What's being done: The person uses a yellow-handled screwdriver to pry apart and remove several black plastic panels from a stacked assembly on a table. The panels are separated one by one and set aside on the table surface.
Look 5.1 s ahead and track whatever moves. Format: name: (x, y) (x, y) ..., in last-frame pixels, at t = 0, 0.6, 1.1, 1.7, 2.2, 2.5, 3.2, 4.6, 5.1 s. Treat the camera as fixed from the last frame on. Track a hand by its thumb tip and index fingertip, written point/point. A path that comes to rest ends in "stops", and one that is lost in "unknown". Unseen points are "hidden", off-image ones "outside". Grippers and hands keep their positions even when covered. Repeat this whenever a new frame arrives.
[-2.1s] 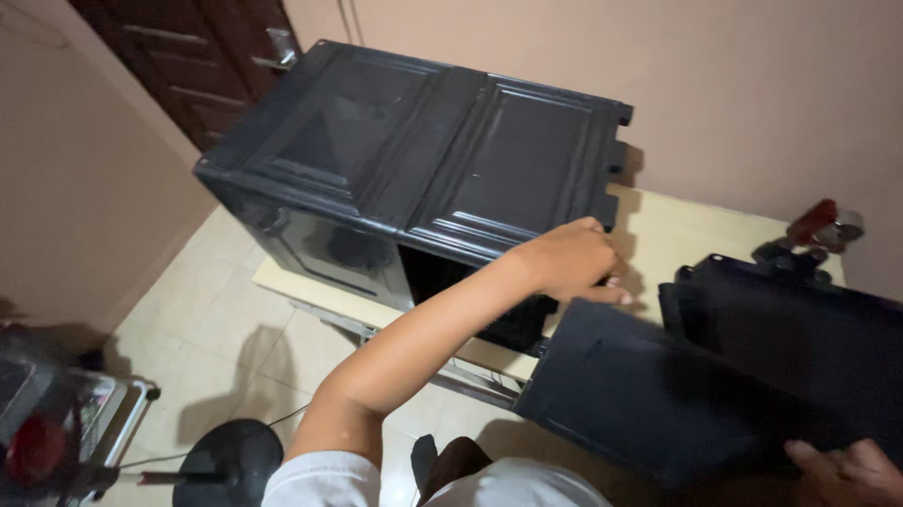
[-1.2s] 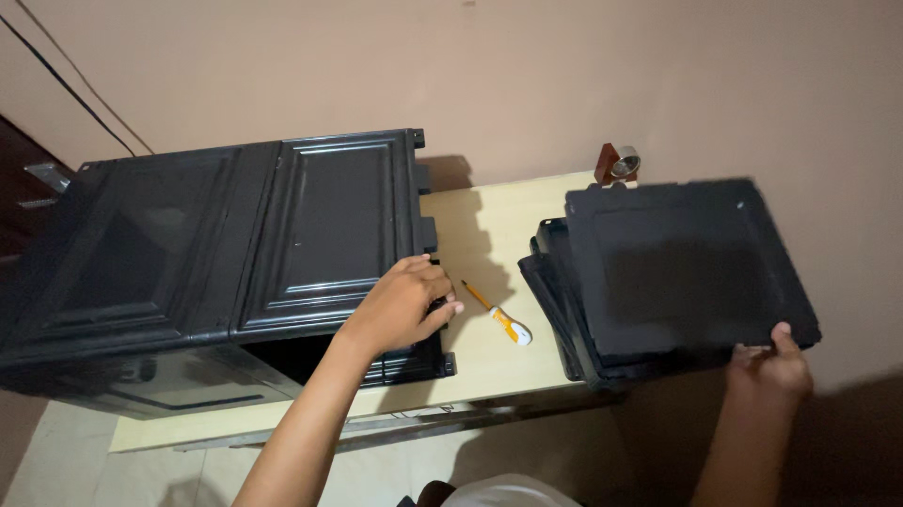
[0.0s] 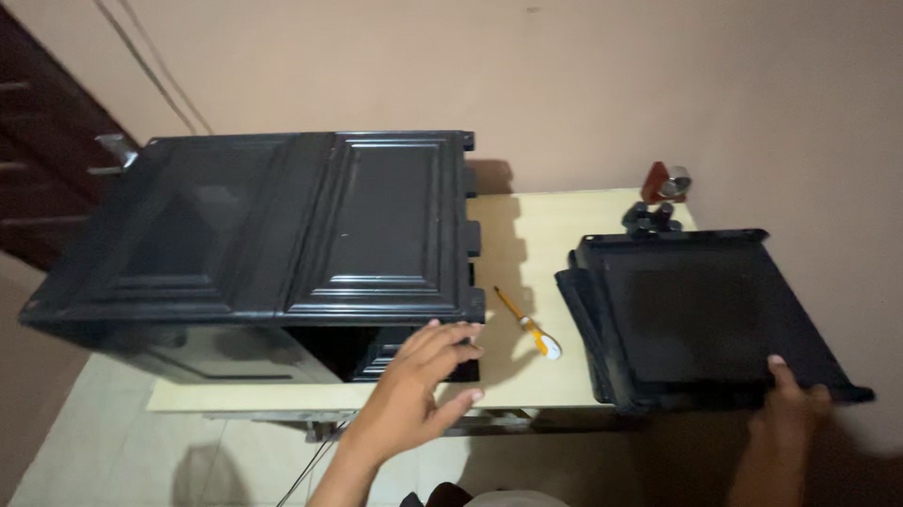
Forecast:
flat black plastic panel: (701, 315) (648, 308) stops
black plastic cabinet assembly: (268, 246) (268, 246) (268, 246) (242, 262) (288, 241) (319, 250) (318, 253) (275, 159) (309, 153)
yellow-handled screwdriver: (529, 324) (529, 324) (529, 324) (529, 324) (529, 324) (529, 324) (531, 303) (328, 264) (416, 219)
left hand: (476, 393)/(475, 355) (406, 365)/(396, 338) (322, 355)/(317, 336) (227, 243)/(210, 224) (340, 163)/(329, 139) (355, 148)/(350, 138) (358, 126)/(355, 142) outside/(253, 24) (174, 19)/(211, 45)
right hand: (773, 358)/(809, 379) (733, 356)/(764, 362) (553, 357)/(546, 339) (321, 316)/(326, 313) (330, 330)/(331, 329) (470, 343)/(478, 341) (529, 336)/(527, 344) (321, 272)/(338, 299) (418, 251)/(450, 263)

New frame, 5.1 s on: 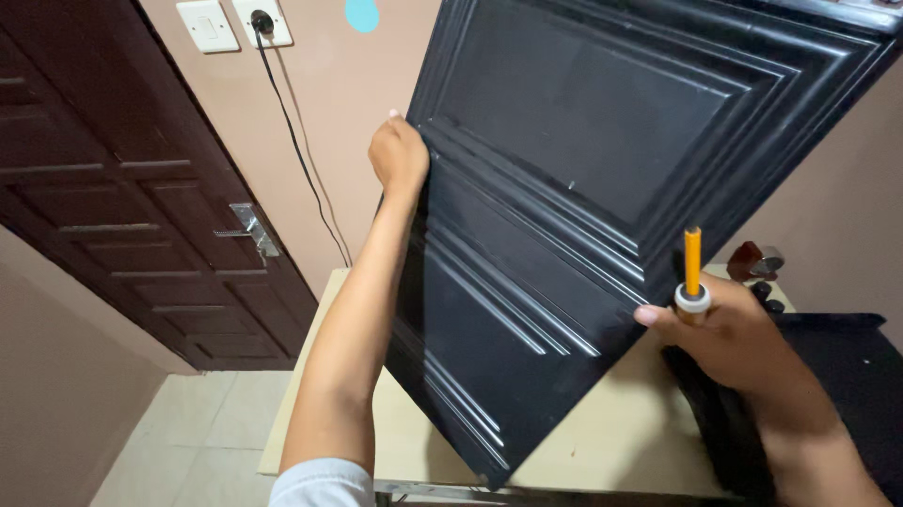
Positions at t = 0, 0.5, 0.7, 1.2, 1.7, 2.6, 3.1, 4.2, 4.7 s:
black plastic cabinet assembly: (557, 225) (570, 260) (563, 261) (548, 275) (546, 278) (559, 284) stops
yellow-handled screwdriver: (691, 289) (727, 314) (725, 310) (712, 303) (701, 309) (689, 449) (689, 489) (690, 449) (701, 438)
left hand: (392, 111)/(407, 131) (365, 191)/(382, 201) (353, 235)/(381, 249) (360, 289)/(383, 275) (398, 307)/(410, 299) (428, 328)/(392, 307) (648, 248)/(627, 160) (674, 213)/(660, 129) (668, 209)/(667, 135)
right hand: (644, 318)/(679, 332) (683, 336)/(734, 340) (689, 332)/(728, 329) (684, 323)/(713, 319) (682, 328)/(710, 329) (665, 437)/(662, 427) (678, 494)/(659, 474) (689, 453)/(677, 433) (698, 444)/(680, 429)

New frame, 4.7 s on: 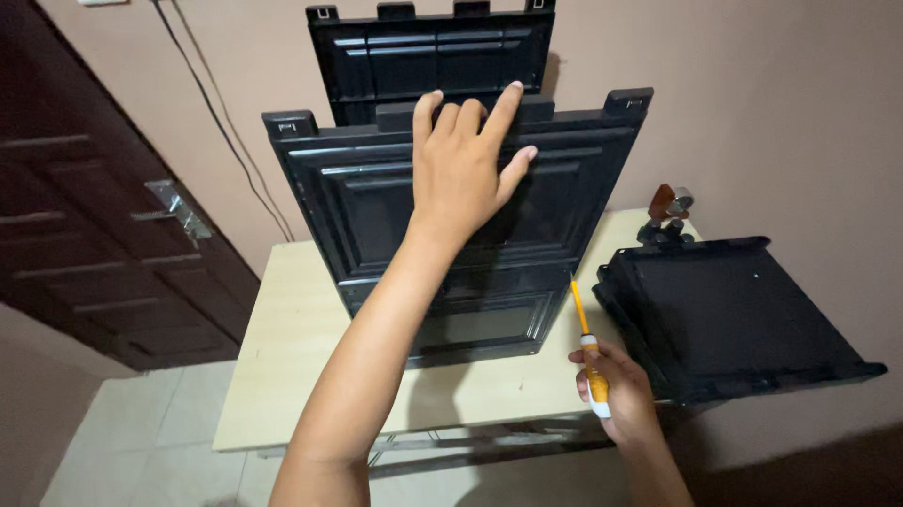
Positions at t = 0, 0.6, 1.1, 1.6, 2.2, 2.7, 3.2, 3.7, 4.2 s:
yellow-handled screwdriver: (588, 345) (582, 344) (582, 340) (581, 341) (587, 337) (576, 340) (579, 334) (576, 335) (577, 324)
left hand: (530, 149)/(516, 81) (608, 147)/(576, 82) (630, 146)/(563, 128) (632, 146)/(565, 127) (634, 148)/(566, 126) (633, 145)/(565, 123) (630, 145)/(566, 122) (622, 137)/(559, 114) (620, 136)/(559, 109)
right hand: (593, 352)/(581, 344) (592, 352)/(576, 341) (600, 348)/(570, 334) (596, 346)/(570, 333) (600, 340)/(575, 328) (582, 344)/(574, 331) (588, 334)/(568, 324) (584, 337)/(570, 325) (583, 330)/(575, 316)

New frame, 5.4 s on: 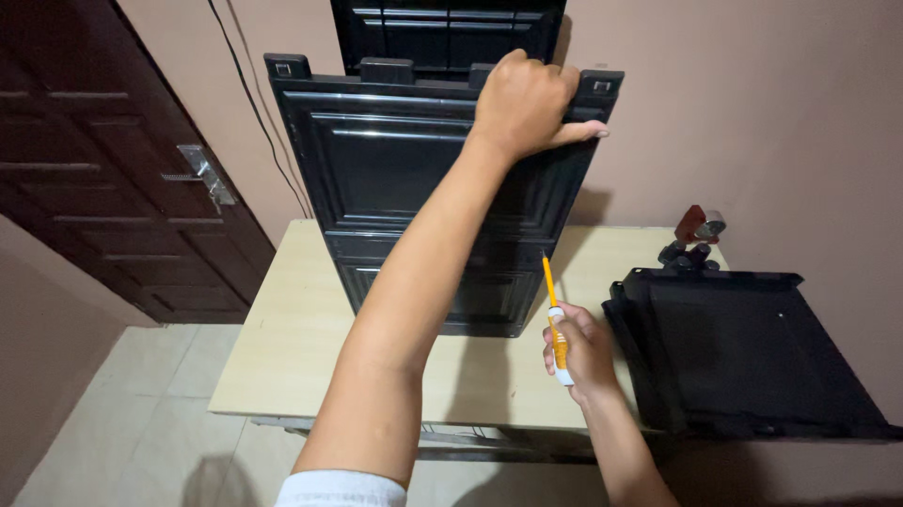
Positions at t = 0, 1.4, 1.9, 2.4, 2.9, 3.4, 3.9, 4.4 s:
black plastic cabinet assembly: (440, 194) (429, 167) (430, 160) stops
yellow-handled screwdriver: (556, 317) (548, 293) (550, 288) (546, 292) (543, 291) (549, 288) stops
left hand: (607, 136)/(551, 97) (596, 110)/(543, 73) (586, 95)/(531, 61) (586, 96)/(529, 64) (589, 94)/(530, 61) (585, 86)/(528, 51) stops
right hand: (557, 320)/(551, 305) (549, 296)/(546, 286) (548, 298)/(549, 281) (548, 295)/(544, 282) (544, 295)/(539, 278) (546, 293)/(545, 273) (564, 294)/(543, 277) (567, 293)/(542, 274)

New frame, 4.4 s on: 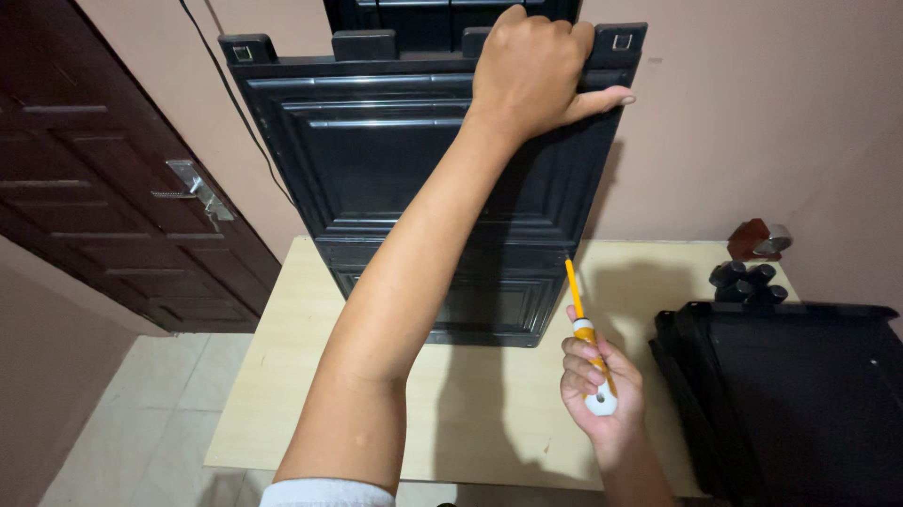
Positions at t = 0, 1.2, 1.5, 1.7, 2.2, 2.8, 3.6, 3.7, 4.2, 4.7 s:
black plastic cabinet assembly: (440, 192) (436, 192) (436, 192) (451, 192) (413, 177) (419, 185) (419, 178) stops
yellow-handled screwdriver: (584, 331) (546, 340) (498, 339) (439, 329) (341, 299) (330, 307) (341, 302) (342, 301) (327, 299) (332, 301)
left hand: (631, 98)/(558, 62) (593, 110)/(565, 2) (370, 157)/(277, 126) (345, 178)/(331, 156) (328, 196)/(342, 189) (333, 207)/(331, 211) (321, 212)/(320, 215) (321, 212)/(320, 214) (323, 219)/(323, 215) (326, 219)/(325, 216)
right hand: (600, 337)/(570, 313) (560, 340)/(541, 326) (508, 339)/(486, 323) (449, 328)/(429, 316) (348, 298)/(336, 290) (335, 305)/(327, 295) (334, 302)/(342, 289) (334, 302)/(341, 290) (338, 299)/(322, 285) (333, 297)/(334, 289)

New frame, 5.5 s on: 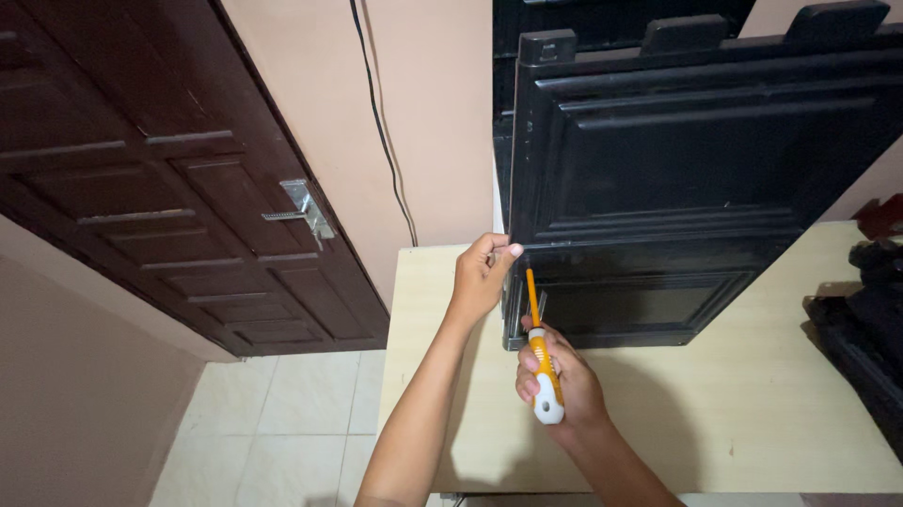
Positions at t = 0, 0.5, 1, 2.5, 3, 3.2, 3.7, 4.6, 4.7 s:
black plastic cabinet assembly: (670, 189) (669, 195) (669, 192) (675, 194) (672, 192) (674, 193) (679, 199) (643, 199) (646, 197)
yellow-handled screwdriver: (538, 338) (536, 339) (535, 333) (549, 336) (550, 333) (556, 334) (607, 329) (695, 329) (690, 326)
left hand: (517, 248)/(512, 247) (518, 245)/(510, 248) (515, 243)/(508, 246) (518, 251)/(511, 244) (518, 250)/(511, 243) (519, 252)/(511, 244) (521, 253)/(511, 244) (502, 258)/(497, 243) (503, 260)/(498, 243)
right hand: (549, 338)/(526, 326) (542, 335)/(526, 323) (551, 326)/(527, 317) (565, 329)/(539, 325) (558, 325)/(543, 322) (568, 327)/(548, 323) (620, 322)/(595, 318) (711, 320)/(677, 315) (706, 319)/(674, 314)

